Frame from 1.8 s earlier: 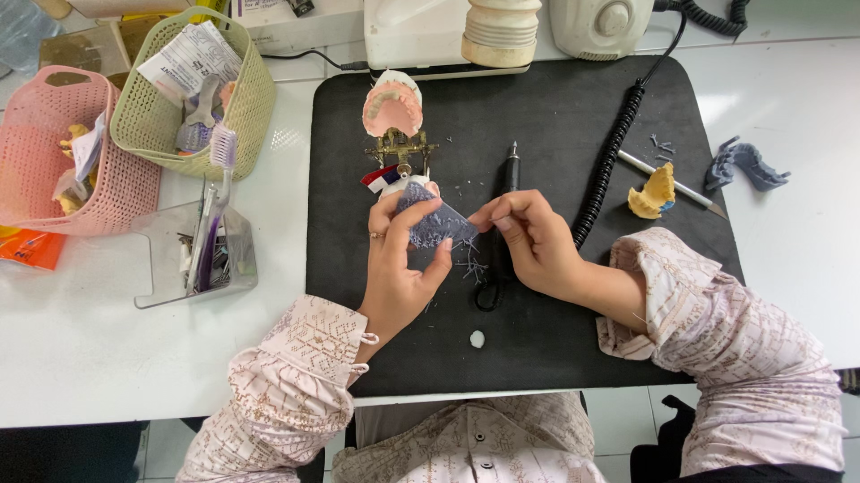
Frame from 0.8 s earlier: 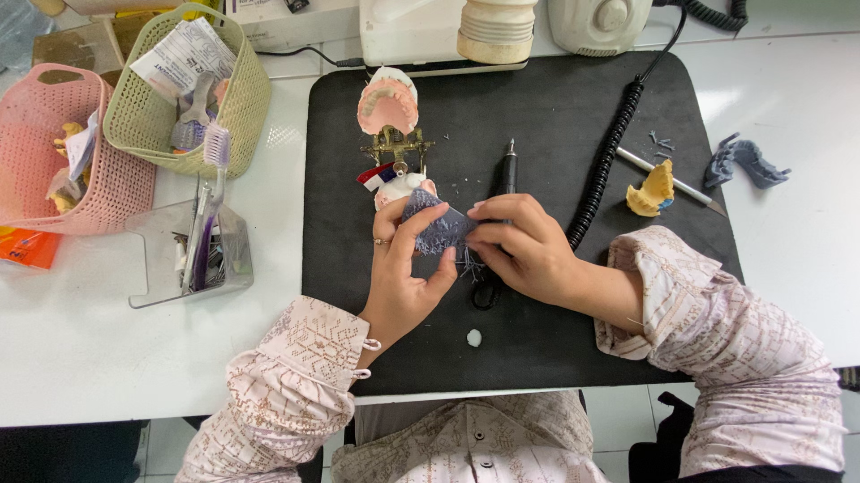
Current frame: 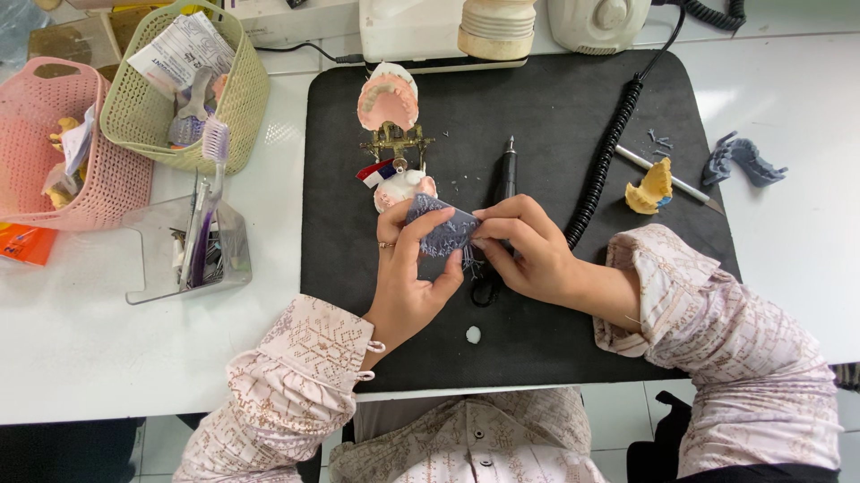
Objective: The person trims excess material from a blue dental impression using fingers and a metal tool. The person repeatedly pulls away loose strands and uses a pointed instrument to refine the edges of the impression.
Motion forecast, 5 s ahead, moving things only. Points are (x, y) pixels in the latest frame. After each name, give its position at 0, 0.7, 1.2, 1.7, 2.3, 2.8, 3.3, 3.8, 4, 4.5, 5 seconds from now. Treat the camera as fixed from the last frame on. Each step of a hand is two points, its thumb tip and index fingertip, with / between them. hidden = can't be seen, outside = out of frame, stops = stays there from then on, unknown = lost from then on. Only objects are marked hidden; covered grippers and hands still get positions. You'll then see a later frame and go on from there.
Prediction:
blue-gray dental impression piece with strands: (442, 227) (444, 223) (447, 222) (449, 222) (450, 220) (428, 210) (441, 227) (443, 216) (443, 217) (424, 204) (444, 222)
left hand: (461, 253)/(445, 213) (461, 253)/(443, 208) (463, 251)/(443, 206) (462, 253)/(444, 208) (460, 249)/(445, 204) (439, 234)/(416, 192) (453, 248)/(439, 217) (451, 240)/(437, 201) (446, 239)/(436, 200) (429, 226)/(414, 191) (454, 248)/(438, 212)
right hand: (476, 241)/(479, 232) (487, 234)/(486, 229) (490, 231)/(489, 228) (492, 230)/(491, 228) (497, 221)/(494, 223) (495, 231)/(480, 231) (466, 266)/(481, 238) (482, 237)/(486, 231) (490, 234)/(488, 237) (493, 234)/(484, 226) (474, 250)/(481, 223)

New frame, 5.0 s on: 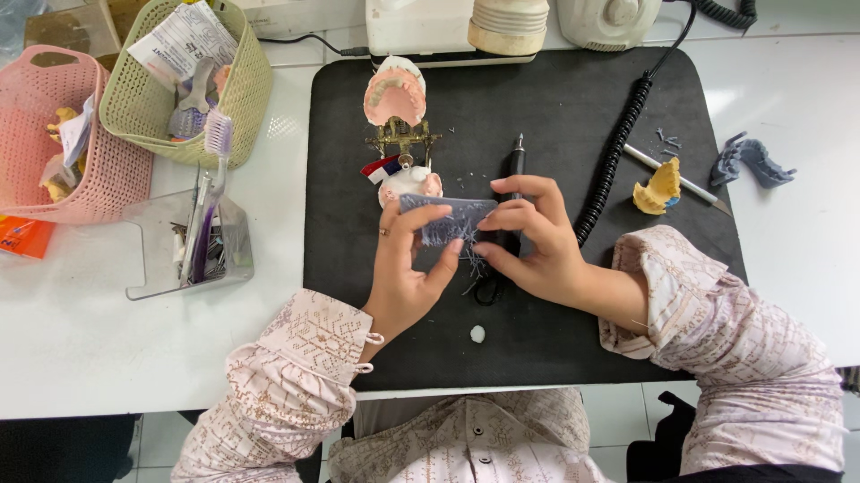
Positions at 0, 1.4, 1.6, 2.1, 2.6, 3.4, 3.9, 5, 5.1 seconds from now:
blue-gray dental impression piece with strands: (449, 219) (453, 225) (422, 196) (434, 208) (454, 230) (456, 238) (422, 209) (456, 231) (456, 227)
left hand: (458, 245)/(443, 209) (462, 248)/(464, 216) (438, 221)/(423, 180) (446, 235)/(433, 188) (465, 251)/(463, 225) (468, 264)/(455, 236) (434, 238)/(415, 199) (462, 252)/(460, 224) (460, 251)/(456, 222)
right hand: (478, 247)/(486, 220) (502, 236)/(513, 230) (507, 230)/(511, 223) (486, 237)/(483, 226) (475, 255)/(481, 229) (490, 252)/(497, 251) (484, 246)/(472, 238) (473, 252)/(482, 235) (482, 238)/(487, 227)

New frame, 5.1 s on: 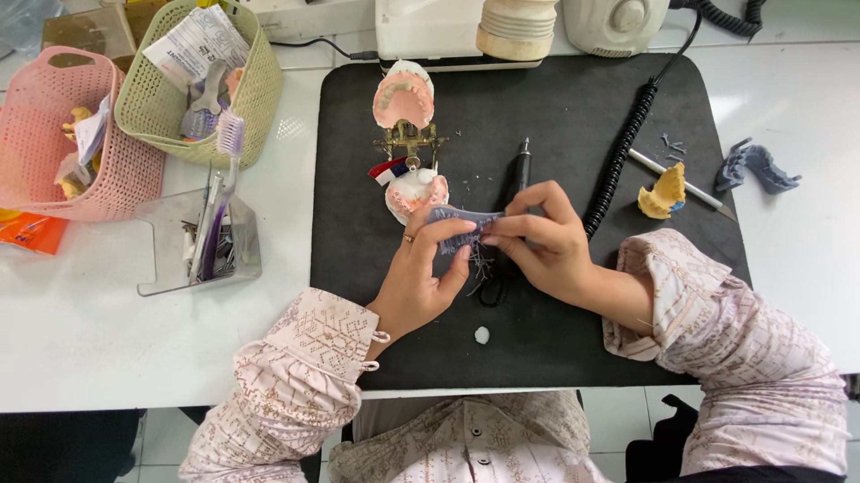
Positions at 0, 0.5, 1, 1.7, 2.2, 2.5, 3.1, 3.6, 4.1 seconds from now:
blue-gray dental impression piece with strands: (462, 228) (467, 222) (469, 217) (453, 236) (459, 240) (479, 236) (448, 213) (464, 231) (464, 229)
left hand: (466, 252)/(462, 223) (469, 251)/(466, 216) (471, 249)/(466, 210) (459, 244)/(414, 175) (461, 247)/(468, 230) (464, 253)/(471, 230) (429, 217)/(437, 200) (447, 240)/(459, 225) (443, 232)/(456, 221)
right hand: (488, 239)/(494, 229) (502, 225)/(503, 220) (509, 216)/(506, 215) (488, 242)/(492, 233) (485, 241)/(493, 237) (493, 233)/(505, 231) (499, 234)/(493, 225) (489, 248)/(494, 230) (493, 235)/(491, 230)

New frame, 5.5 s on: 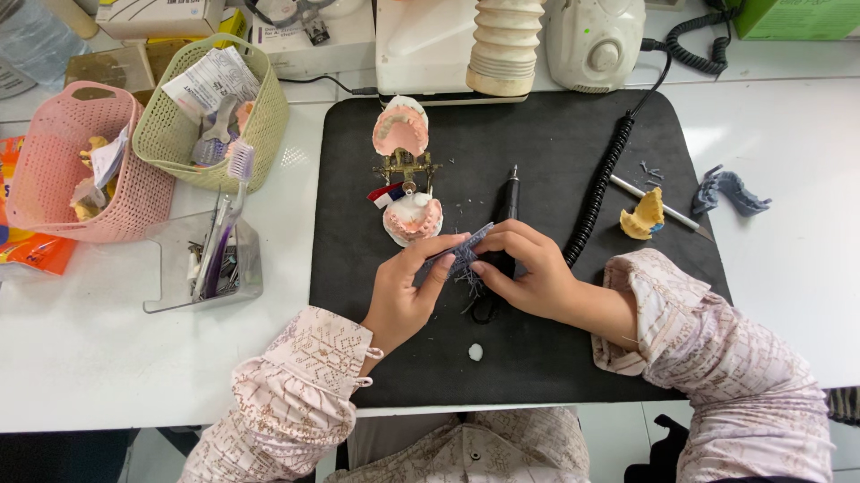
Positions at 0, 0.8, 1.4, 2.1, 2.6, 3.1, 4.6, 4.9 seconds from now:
blue-gray dental impression piece with strands: (462, 252) (447, 235) (435, 225) (453, 240) (458, 252) (463, 244) (464, 249) (474, 246)
left hand: (450, 259)/(459, 239) (426, 237)/(438, 221) (413, 223)/(429, 208) (450, 256)/(451, 222) (460, 268)/(459, 246) (454, 259)/(447, 243) (451, 259)/(455, 244) (450, 261)/(458, 253)
right hand: (476, 267)/(479, 249) (503, 234)/(495, 234) (482, 259)/(478, 245) (478, 254)/(480, 242) (480, 258)/(483, 248) (538, 210)/(532, 209) (488, 246)/(487, 240) (497, 241)/(489, 235)

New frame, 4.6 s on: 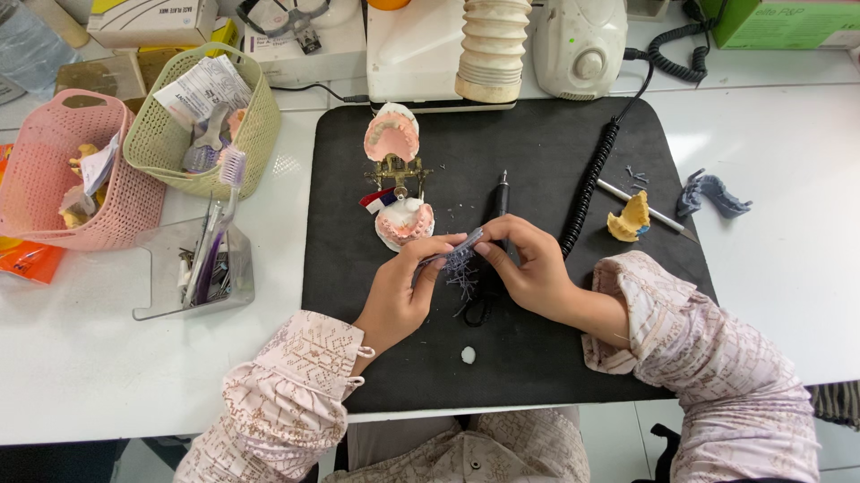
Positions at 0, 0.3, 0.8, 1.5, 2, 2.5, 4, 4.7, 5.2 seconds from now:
blue-gray dental impression piece with strands: (457, 251) (466, 248) (431, 229) (463, 251) (465, 249) (445, 237) (474, 244) stops
left hand: (444, 261)/(448, 247) (443, 264)/(451, 255) (423, 246)/(415, 222) (458, 272)/(462, 236) (446, 261)/(463, 242) (433, 255)/(437, 230) (447, 264)/(470, 243) (458, 272)/(466, 236) (462, 274)/(474, 241)
right hand: (480, 248)/(479, 242) (489, 243)/(481, 238) (481, 253)/(481, 251) (476, 254)/(481, 241) (497, 233)/(489, 233) (483, 258)/(480, 252) stops

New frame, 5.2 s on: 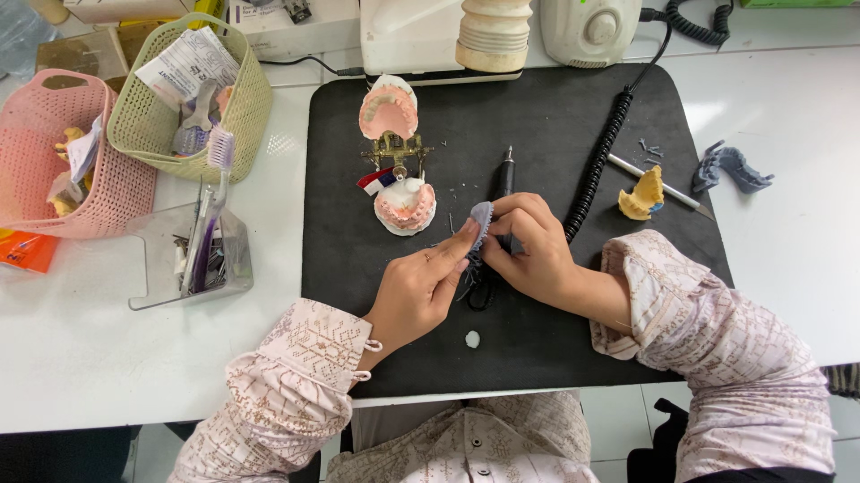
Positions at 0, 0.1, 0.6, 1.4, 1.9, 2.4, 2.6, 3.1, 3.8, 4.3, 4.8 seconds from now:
blue-gray dental impression piece with strands: (477, 228) (479, 229) (459, 221) (471, 227) (478, 228) (462, 228) (454, 220) (436, 208) (456, 222) (450, 214) (449, 216)
left hand: (462, 262)/(475, 228) (463, 263)/(477, 228) (446, 244)/(453, 209) (450, 249)/(464, 222) (452, 254)/(470, 227) (442, 240)/(458, 218) (435, 235)/(447, 211) (423, 227)/(426, 196) (436, 237)/(449, 215) (426, 230)/(438, 206) (424, 228)/(439, 206)
right hand: (481, 240)/(494, 231) (483, 241)/(495, 233) (484, 227)/(489, 221) (484, 234)/(483, 222) (484, 232)/(487, 218) (489, 228)/(489, 228) (485, 232)/(480, 229) stops

